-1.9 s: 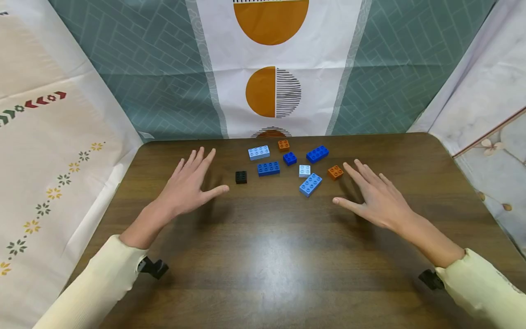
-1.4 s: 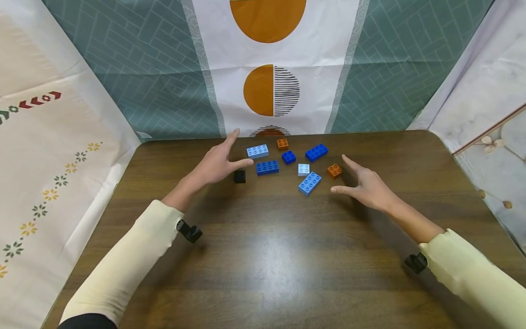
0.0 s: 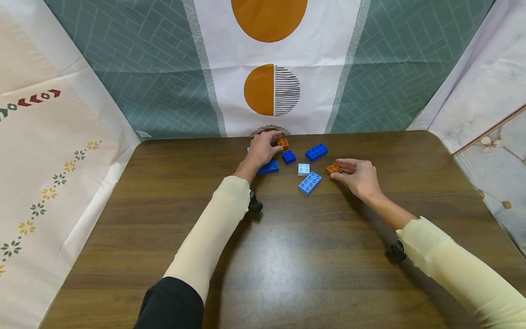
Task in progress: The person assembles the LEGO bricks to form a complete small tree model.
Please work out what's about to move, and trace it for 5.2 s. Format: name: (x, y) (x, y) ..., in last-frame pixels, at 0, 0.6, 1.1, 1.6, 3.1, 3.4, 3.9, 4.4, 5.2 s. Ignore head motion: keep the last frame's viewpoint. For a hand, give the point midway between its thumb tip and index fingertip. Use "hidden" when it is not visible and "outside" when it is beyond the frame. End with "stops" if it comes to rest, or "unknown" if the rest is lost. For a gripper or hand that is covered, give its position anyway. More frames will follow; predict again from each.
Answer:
small orange LEGO brick: (284, 143) (282, 140) (277, 145) (271, 166) (275, 202) (278, 201) stops
small orange LEGO brick: (334, 169) (332, 168) (325, 167) (301, 183) (280, 208) stops
left hand: (281, 139) (280, 138) (275, 144) (268, 166) (272, 202) stops
right hand: (333, 168) (334, 167) (323, 166) (299, 182) (280, 204) stops

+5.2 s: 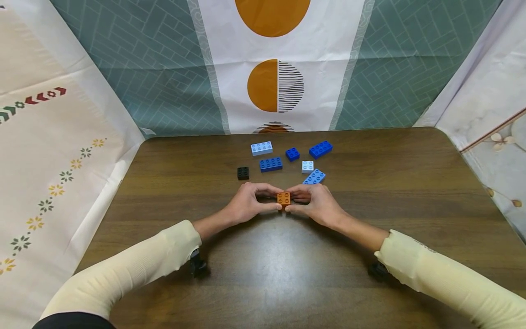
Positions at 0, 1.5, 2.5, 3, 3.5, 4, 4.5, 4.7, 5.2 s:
left hand: (280, 200) (281, 200) (281, 200) (281, 200) (279, 197) (268, 168) (252, 151) (246, 157) (241, 170)

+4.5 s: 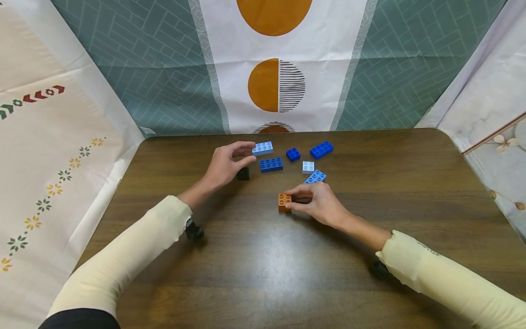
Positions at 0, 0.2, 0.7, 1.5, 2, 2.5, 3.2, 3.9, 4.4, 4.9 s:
small black LEGO brick: (243, 174) (243, 174) (243, 173) (256, 172) (273, 184) (281, 193) (283, 196) stops
left hand: (252, 151) (246, 157) (241, 171) (253, 172) (271, 184) (280, 192) (282, 195) stops

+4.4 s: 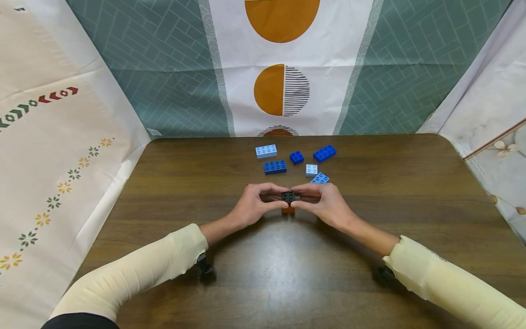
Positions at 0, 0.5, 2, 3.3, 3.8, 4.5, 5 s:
left hand: (285, 198) (285, 199) (286, 199) (286, 199) (271, 171) (268, 165) (268, 167)

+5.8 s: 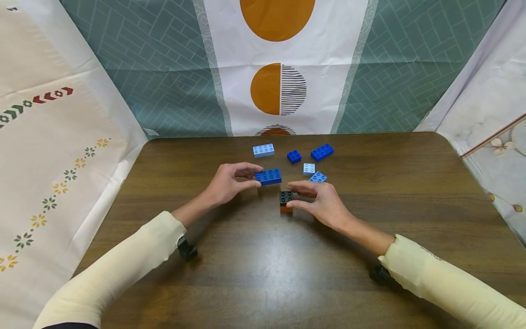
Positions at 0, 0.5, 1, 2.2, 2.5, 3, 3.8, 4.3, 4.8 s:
long dark blue LEGO brick: (268, 176) (272, 187) (273, 193) stops
left hand: (259, 177) (261, 188) (263, 193) (264, 193) (266, 192) (275, 193) stops

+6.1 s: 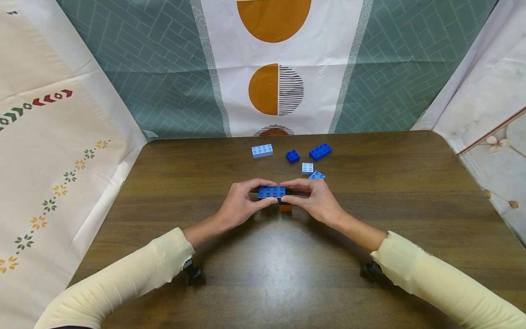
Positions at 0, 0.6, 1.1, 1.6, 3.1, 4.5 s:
long light blue LEGO brick: (316, 176) (316, 176) (316, 176) (316, 176) (310, 181) (300, 188)
left hand: (275, 194) (276, 193) (280, 194) (282, 194) (282, 194) (288, 191)
right hand: (279, 193) (301, 168) (323, 147) (317, 173) (313, 178) (303, 189)

